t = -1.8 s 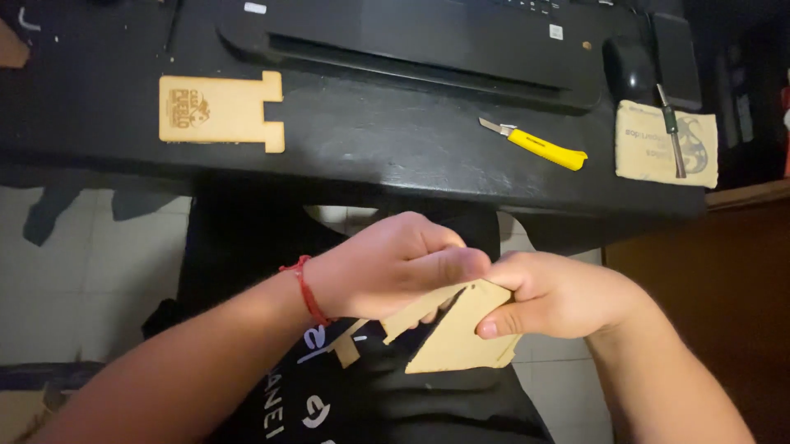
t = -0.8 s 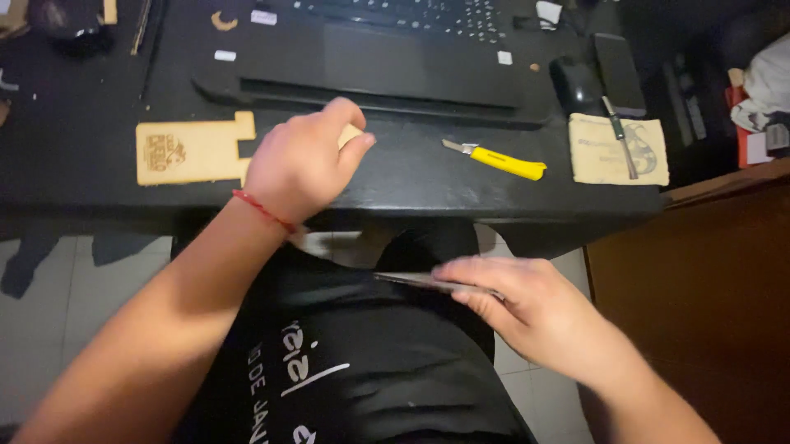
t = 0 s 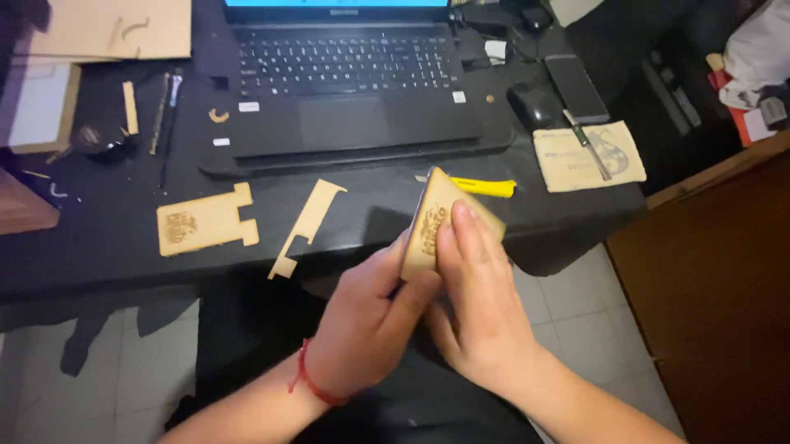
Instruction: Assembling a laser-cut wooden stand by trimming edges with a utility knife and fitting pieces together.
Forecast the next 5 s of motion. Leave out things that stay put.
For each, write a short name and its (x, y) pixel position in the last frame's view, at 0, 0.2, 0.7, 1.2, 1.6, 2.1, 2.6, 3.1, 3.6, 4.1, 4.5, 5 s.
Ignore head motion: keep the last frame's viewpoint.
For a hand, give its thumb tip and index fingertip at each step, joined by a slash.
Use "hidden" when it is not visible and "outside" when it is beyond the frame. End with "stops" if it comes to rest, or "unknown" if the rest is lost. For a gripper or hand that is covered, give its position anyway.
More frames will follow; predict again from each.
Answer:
large wooden panel with semicircular notch: (439, 232) (424, 266) (372, 301) (319, 424) (347, 411) (339, 427) (328, 433) (332, 432) (331, 432) (328, 426) (327, 424) (327, 420)
yellow utility knife: (478, 186) (478, 186) (478, 186) (467, 213) (445, 372) (421, 363) (396, 353) (406, 371) (413, 381) (415, 405) (414, 407) outside
left hand: (435, 272)/(448, 239) (392, 248)/(369, 280) (392, 262)/(345, 272) (363, 407)/(303, 389) (386, 397)/(321, 379) (378, 404)/(320, 384) (374, 404)/(306, 387) (371, 400)/(321, 389) (374, 402)/(310, 384) (373, 397)/(300, 383) stops
right hand: (431, 293)/(445, 233) (464, 280)/(487, 227) (472, 222)/(450, 207) (468, 230)/(468, 209) (451, 365)/(432, 368) outside/(372, 355) outside/(365, 364) outside/(369, 359) outside/(385, 375) outside/(393, 408) outside/(392, 409) outside/(393, 425)

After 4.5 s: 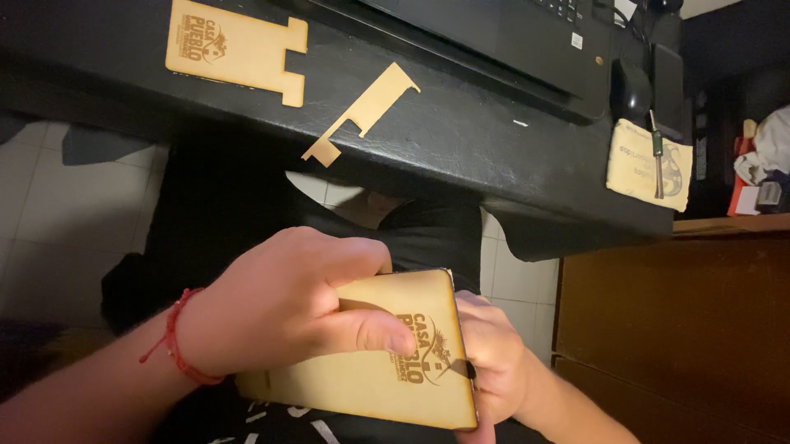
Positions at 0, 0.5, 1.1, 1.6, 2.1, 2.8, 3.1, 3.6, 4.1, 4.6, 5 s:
large wooden panel with semicircular notch: (355, 355) (353, 349) (354, 339) (355, 343) (366, 385) (373, 392) stops
yellow utility knife: (470, 370) (477, 413) (475, 372) (486, 367) (484, 315) (491, 369) (503, 374) (494, 369) (500, 369) stops
left hand: (413, 343)/(328, 297) (410, 338)/(324, 295) (408, 321)/(325, 288) (413, 326)/(326, 293) (436, 414)/(372, 352) (431, 435)/(355, 372) (435, 431)/(358, 370) (432, 435)/(362, 370) stops
right hand: (487, 439)/(430, 360) (477, 443)/(434, 379) (468, 429)/(448, 358) (499, 429)/(447, 362) (525, 342)/(446, 330) (525, 426)/(471, 373) (526, 431)/(467, 360) (525, 433)/(473, 364) (529, 430)/(459, 355) (527, 430)/(466, 354) (527, 432)/(467, 357)

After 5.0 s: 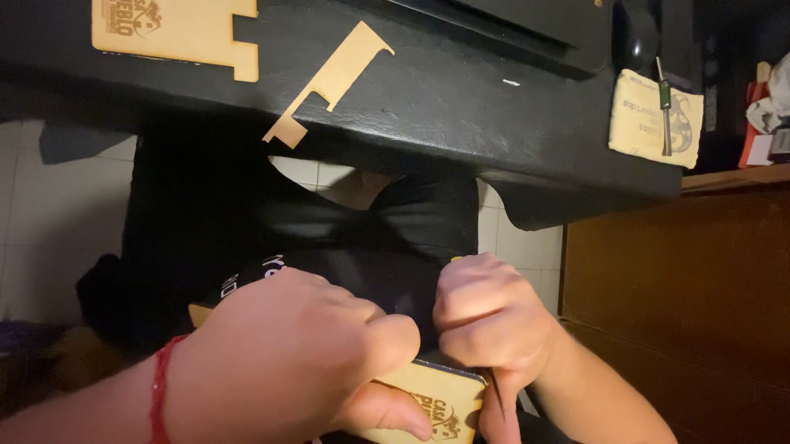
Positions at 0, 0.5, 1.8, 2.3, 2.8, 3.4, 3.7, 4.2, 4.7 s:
large wooden panel with semicircular notch: (358, 388) (359, 388) (361, 389) (363, 390) (355, 389) (360, 375) (394, 278) (430, 227) (529, 200)
yellow utility knife: (486, 368) (487, 370) (489, 365) (490, 369) (464, 295) (545, 366) (591, 333) (520, 274) (723, 171)
left hand: (425, 427)/(347, 365) (424, 433)/(348, 366) (427, 428)/(349, 365) (425, 427)/(350, 364) (424, 422)/(334, 366) (328, 351)/(271, 300) (235, 353)/(283, 273) (397, 258)/(410, 252) (395, 214)/(442, 264)
right hand: (513, 440)/(452, 350) (519, 441)/(444, 344) (513, 370)/(442, 337) (513, 374)/(448, 345) (491, 433)/(466, 379) (504, 381)/(496, 371) (563, 324)/(541, 319) (484, 282)/(480, 240) (608, 188)/(569, 192)

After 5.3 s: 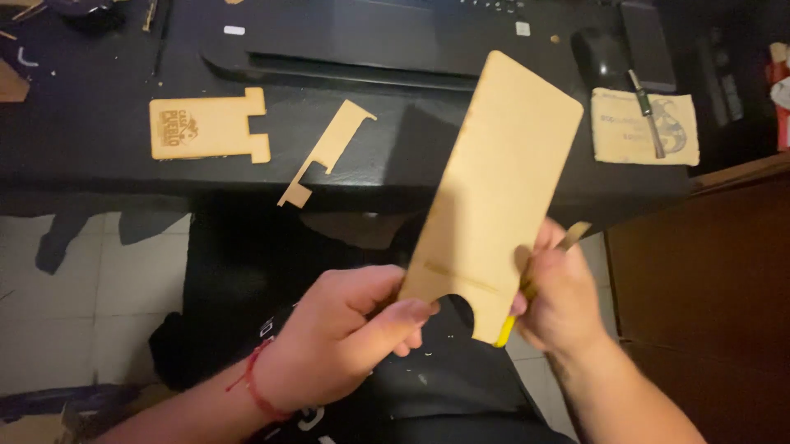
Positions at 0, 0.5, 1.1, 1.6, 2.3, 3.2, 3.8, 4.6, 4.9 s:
large wooden panel with semicircular notch: (496, 195) (451, 235) (359, 413) (376, 427) (378, 425) (377, 428) (377, 429) (354, 407) (349, 406)
yellow utility knife: (528, 294) (483, 357) (481, 302) (447, 347) (454, 345) (451, 346) (482, 363) (422, 301) (422, 297)
left hand: (427, 308)/(416, 338) (412, 310)/(411, 266) (402, 368)/(345, 368) (417, 403)/(350, 389) (416, 397)/(349, 384) (417, 400)/(349, 389) (418, 397)/(356, 388) (395, 357)/(337, 351) (385, 351)/(329, 350)
right hand: (546, 250)/(492, 233) (475, 276)/(436, 250) (484, 313)/(462, 302) (461, 435)/(441, 357) (458, 426)/(437, 344) (459, 424)/(429, 347) (464, 423)/(456, 363) (450, 346)/(429, 329) (425, 364)/(433, 372)

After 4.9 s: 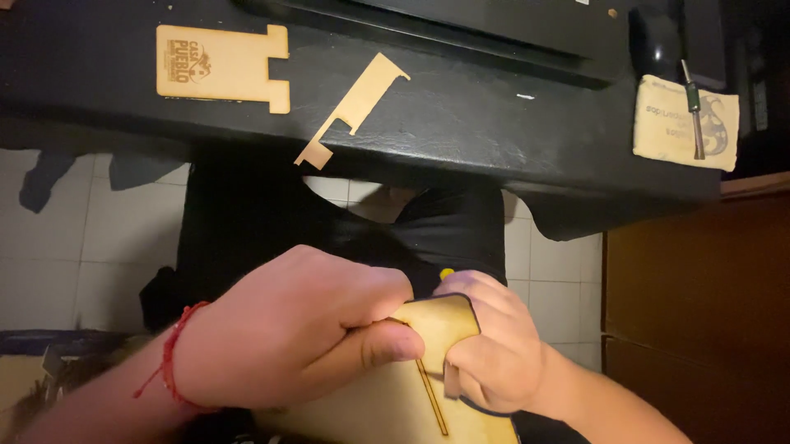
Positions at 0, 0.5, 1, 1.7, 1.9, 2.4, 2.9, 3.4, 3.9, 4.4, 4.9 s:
large wooden panel with semicircular notch: (370, 395) (378, 406) (371, 415) (385, 419) (397, 424) (363, 403) (345, 413) (345, 339) (375, 318) (372, 313) (370, 313)
yellow utility knife: (449, 281) (460, 380) (423, 298) (434, 318) (440, 332) (458, 374) (433, 380) (523, 351) (520, 326) (505, 334) (506, 332)
left hand: (416, 339)/(348, 330) (422, 362)/(363, 341) (403, 376)/(348, 350) (405, 402)/(346, 357) (395, 431)/(356, 366) (390, 367)/(343, 314) (367, 376)/(314, 325) (366, 307)/(289, 293) (382, 281)/(329, 286) (406, 253)/(355, 263) (400, 251)/(350, 261)
right hand: (449, 353)/(454, 361) (470, 363)/(444, 349) (444, 392)/(418, 333) (473, 418)/(473, 415) (499, 373)/(459, 373) (442, 366)/(443, 337) (436, 375)/(430, 345) (553, 358)/(517, 330) (488, 430)/(464, 308) (504, 428)/(497, 301) (496, 418)/(482, 311)

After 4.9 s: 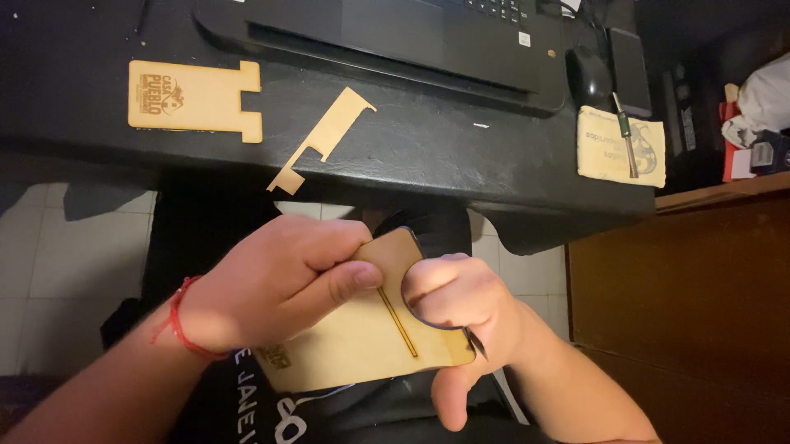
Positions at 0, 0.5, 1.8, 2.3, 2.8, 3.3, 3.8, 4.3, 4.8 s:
large wooden panel with semicircular notch: (348, 331) (339, 315) (511, 231) (516, 203) (422, 146) (404, 144) stops
yellow utility knife: (473, 339) (503, 348) (561, 288) (552, 255) (545, 228) (516, 185) (518, 178) (502, 204) (501, 194)
left hand: (374, 270)/(328, 282) (354, 259)/(314, 278) (508, 198)/(474, 186) (536, 219)/(566, 228) (437, 201)/(452, 201) (430, 191)/(430, 195) (424, 187)/(429, 195) (422, 183)/(423, 198) (425, 189)/(427, 198)
right hand: (466, 416)/(451, 322) (456, 337)/(444, 291) (540, 261)/(533, 276) (544, 217)/(539, 202) (548, 246)/(537, 218) (501, 183)/(476, 187) (492, 185)/(470, 184) (491, 199)/(485, 192) (466, 201)/(440, 201)

